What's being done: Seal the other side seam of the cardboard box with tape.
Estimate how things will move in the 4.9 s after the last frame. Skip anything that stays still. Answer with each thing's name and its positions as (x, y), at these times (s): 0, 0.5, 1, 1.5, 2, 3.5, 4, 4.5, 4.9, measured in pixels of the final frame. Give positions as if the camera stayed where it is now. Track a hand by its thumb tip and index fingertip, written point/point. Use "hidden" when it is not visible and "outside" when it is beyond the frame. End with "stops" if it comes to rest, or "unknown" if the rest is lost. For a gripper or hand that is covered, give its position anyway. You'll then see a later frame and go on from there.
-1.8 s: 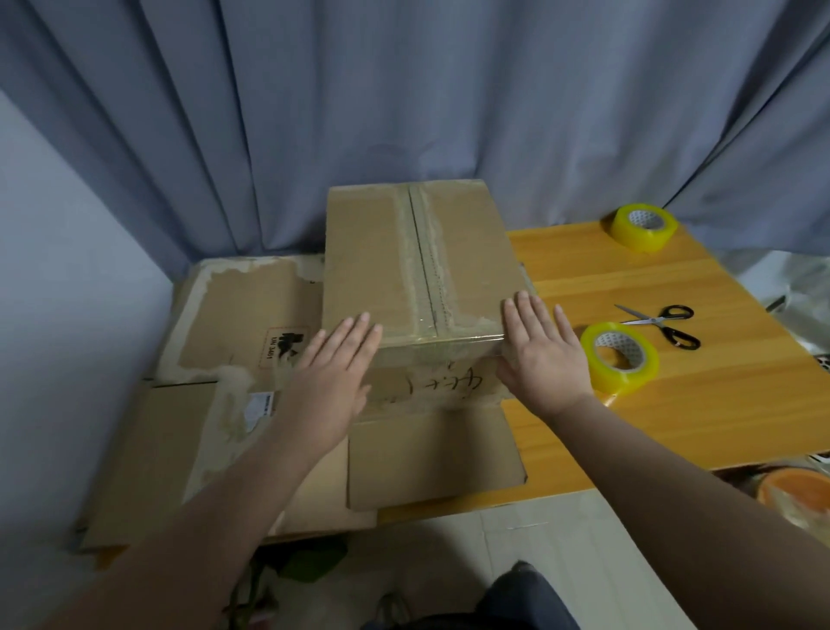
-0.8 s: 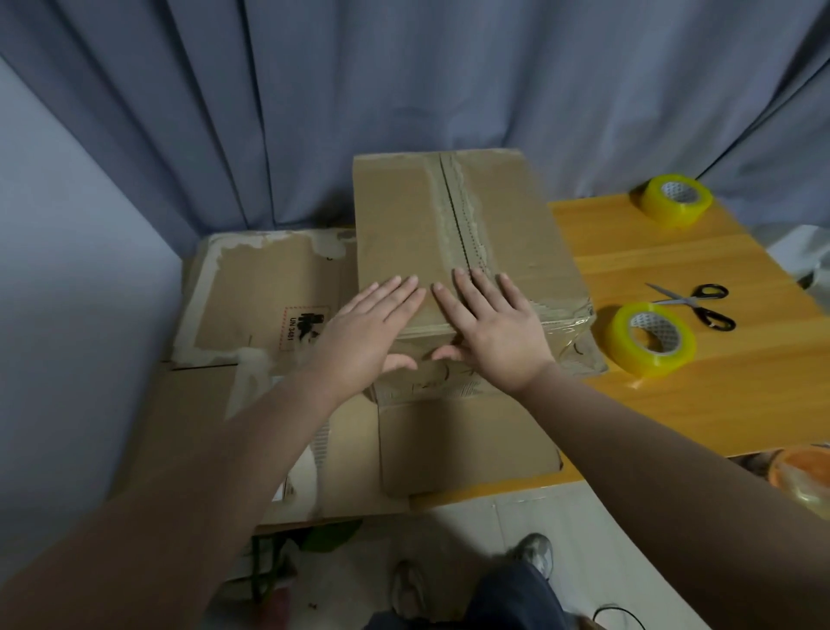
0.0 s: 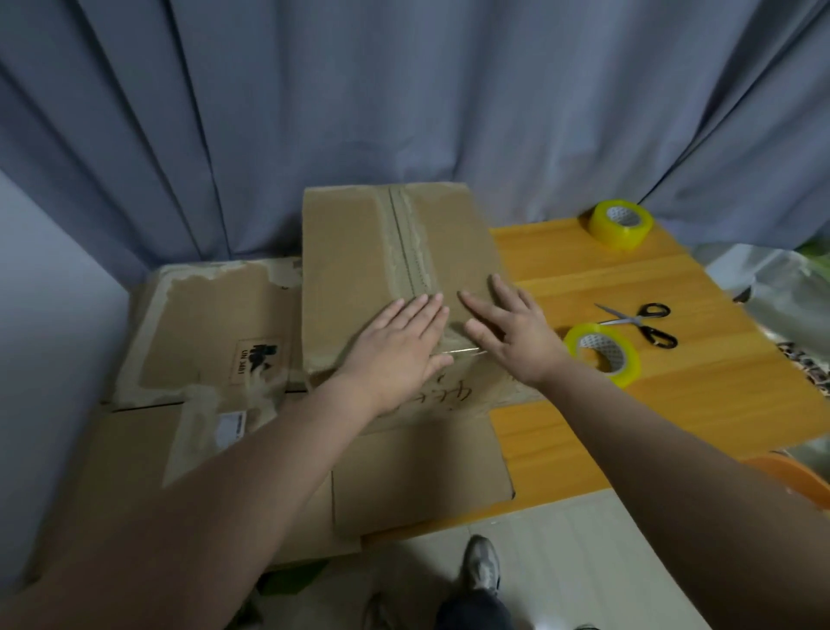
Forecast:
brown cardboard box: (405, 301) (405, 301) (405, 301) (405, 301) (408, 309) (344, 317) (385, 301) (387, 309) (457, 300)
left hand: (456, 346)/(451, 290) (465, 358)/(444, 304) (486, 353)/(469, 289) (519, 337)/(506, 278) (365, 369)/(339, 325) (297, 359)/(249, 291) (289, 362)/(313, 307) (429, 417)/(411, 387) (565, 364)/(536, 330)
right hand: (462, 319)/(458, 290) (501, 347)/(492, 303) (520, 336)/(508, 299) (512, 306)/(504, 302) (526, 307)/(508, 317) (451, 337)/(470, 352) (414, 300)/(492, 309) (474, 317)/(490, 291) (569, 333)/(575, 329)

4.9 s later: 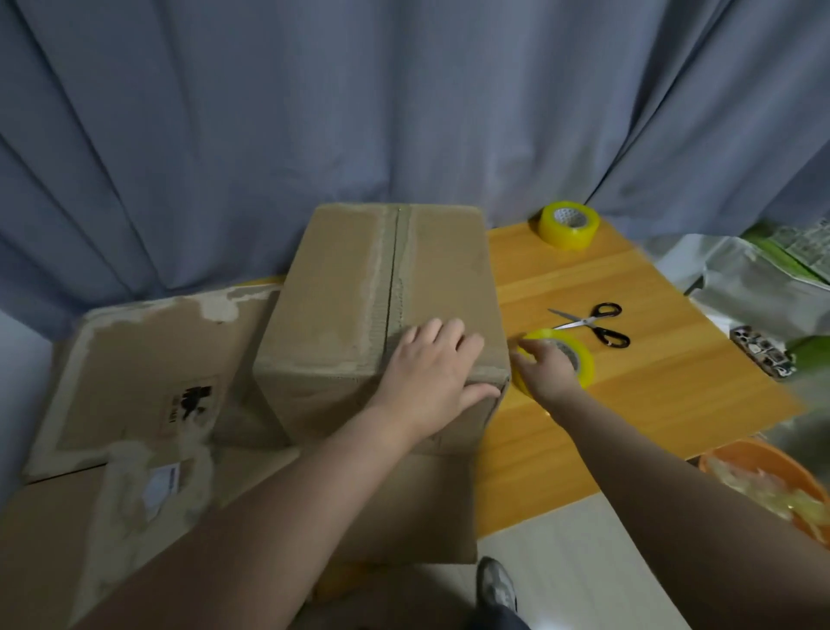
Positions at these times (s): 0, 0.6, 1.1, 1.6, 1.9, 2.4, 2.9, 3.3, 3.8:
brown cardboard box: (386, 325) (446, 296) (461, 318) stops
yellow tape roll: (555, 361) (587, 313) (626, 206) (547, 238) (524, 248) (532, 291) (497, 339) (499, 326) (476, 345)
left hand: (494, 388)/(463, 354) (583, 329)/(538, 306) (590, 228)/(553, 234) (526, 265)/(529, 271) (468, 238)/(481, 244) (397, 311)/(410, 337) (351, 374)/(356, 394) (346, 375)/(349, 387) (350, 382)/(351, 389)
right hand: (509, 347)/(519, 341) (594, 293)/(601, 305) (741, 156)/(676, 159) (616, 195)/(575, 198) (599, 228)/(583, 250) (558, 289)/(518, 232) (458, 360)/(432, 308) (464, 318)/(479, 257) (454, 353)/(437, 295)

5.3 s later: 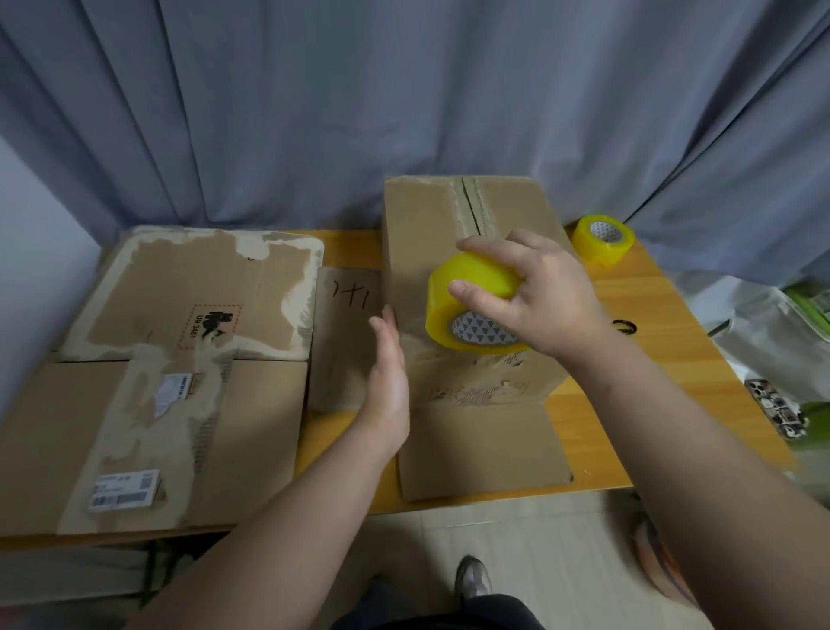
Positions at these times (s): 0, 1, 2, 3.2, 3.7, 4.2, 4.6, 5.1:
yellow tape roll: (480, 305) (487, 296) (582, 304) (635, 300) (674, 296) (703, 310) (709, 311) (715, 330)
left hand: (378, 313)/(396, 302) (418, 346)/(413, 304) (401, 353)/(412, 318) (484, 365)/(476, 303) (511, 364)/(504, 302) (565, 356)/(535, 295) (582, 353)/(561, 293) (578, 356)/(575, 295)
right hand: (455, 278)/(460, 237) (468, 256)/(465, 227) (553, 311)/(522, 257) (607, 316)/(571, 260) (674, 300)/(638, 235) (677, 316)/(644, 275) (679, 312)/(639, 272) (681, 333)/(640, 301)

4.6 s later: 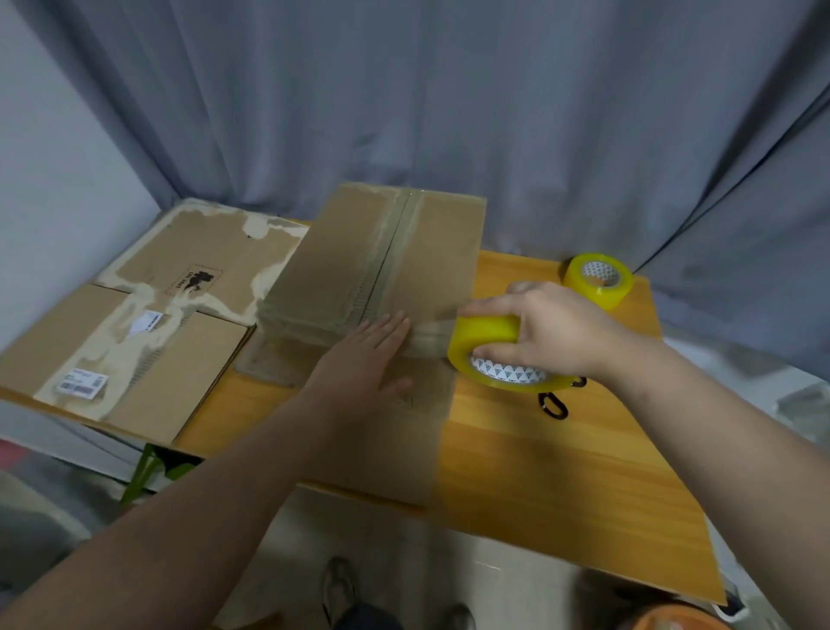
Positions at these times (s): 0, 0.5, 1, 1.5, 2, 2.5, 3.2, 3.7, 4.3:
yellow tape roll: (508, 352) (552, 382) (521, 393) (519, 416) (476, 428) (476, 424) (481, 422) (482, 426) (480, 431)
black-handled scissors: (549, 392) (549, 392) (549, 392) (549, 392) (549, 392) (549, 392) (549, 392) (543, 381) (515, 375)
left hand: (414, 370)/(409, 307) (416, 374)/(423, 312) (393, 380)/(413, 317) (434, 374)/(436, 320) (450, 383)/(419, 381) (451, 386)/(425, 395) (464, 387)/(430, 398) (463, 396)/(434, 400) (445, 398)/(441, 397)
right hand: (467, 344)/(448, 296) (507, 375)/(485, 333) (496, 395)/(467, 340) (486, 404)/(462, 342) (468, 416)/(425, 350) (423, 362)/(388, 343) (422, 371)/(391, 344) (544, 389)/(546, 369) (532, 387)/(512, 373)

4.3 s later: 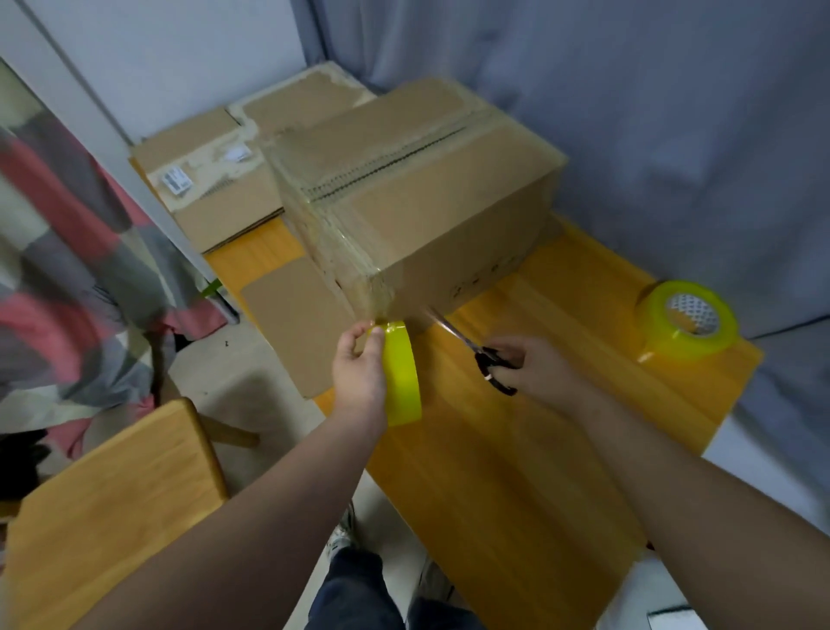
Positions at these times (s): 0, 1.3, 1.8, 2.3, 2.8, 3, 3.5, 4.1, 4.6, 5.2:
yellow tape roll: (393, 373) (393, 375) (395, 394) (464, 417) (488, 434) (482, 425) (488, 427) (493, 412) (488, 376) (483, 387)
black-handled scissors: (477, 351) (422, 307) (431, 328) (576, 426) (614, 454) (614, 454) (614, 454) (614, 454) (579, 422) (574, 424)
left hand: (377, 323)/(375, 321) (372, 327)/(374, 325) (376, 343)/(380, 343) (479, 383)/(478, 377) (507, 417)/(506, 384) (500, 404)/(499, 380) (503, 397)/(497, 391) (511, 396)/(509, 390) (511, 413)/(527, 399) (423, 327)/(434, 321)
right hand: (486, 372)/(481, 349) (439, 339)/(424, 311) (443, 372)/(437, 331) (575, 450)/(588, 438) (505, 393)/(514, 400) (503, 386)/(508, 397) (518, 383)/(506, 383) (524, 388)/(520, 389) (579, 436)/(573, 411) (456, 350)/(459, 321)

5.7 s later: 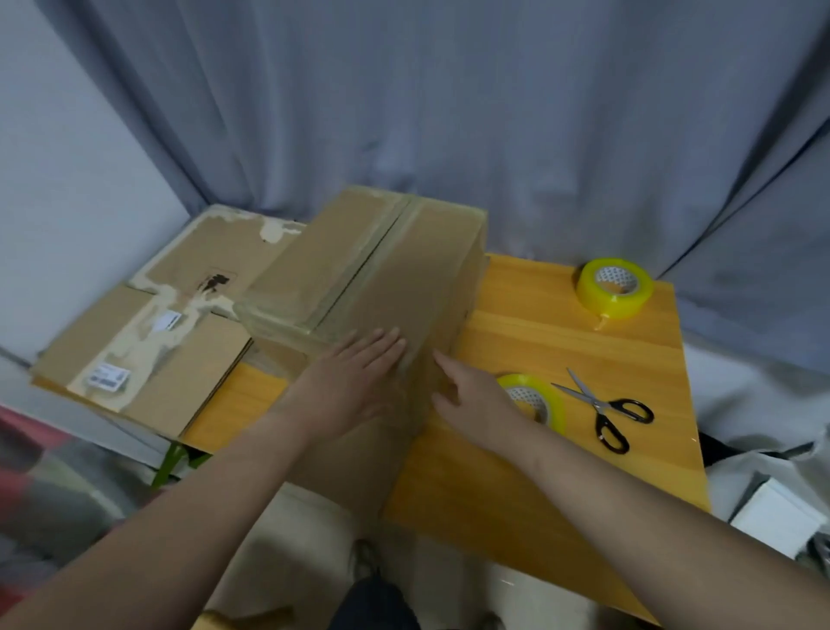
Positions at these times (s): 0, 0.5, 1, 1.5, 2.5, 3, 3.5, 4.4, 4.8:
left hand: (396, 400)/(406, 334) (373, 386)/(411, 341) (373, 380)/(409, 329) (370, 383)/(408, 327) (269, 337)/(276, 285) (248, 277)/(275, 287) (263, 322)/(301, 281) (332, 352)/(359, 293) (387, 358)/(408, 297)
right hand: (430, 389)/(430, 344) (380, 402)/(418, 363) (414, 406)/(414, 383) (384, 374)/(418, 330) (384, 350)/(398, 353) (319, 294)/(344, 296) (269, 317)/(323, 299) (359, 353)/(387, 324) (399, 311)/(419, 300)

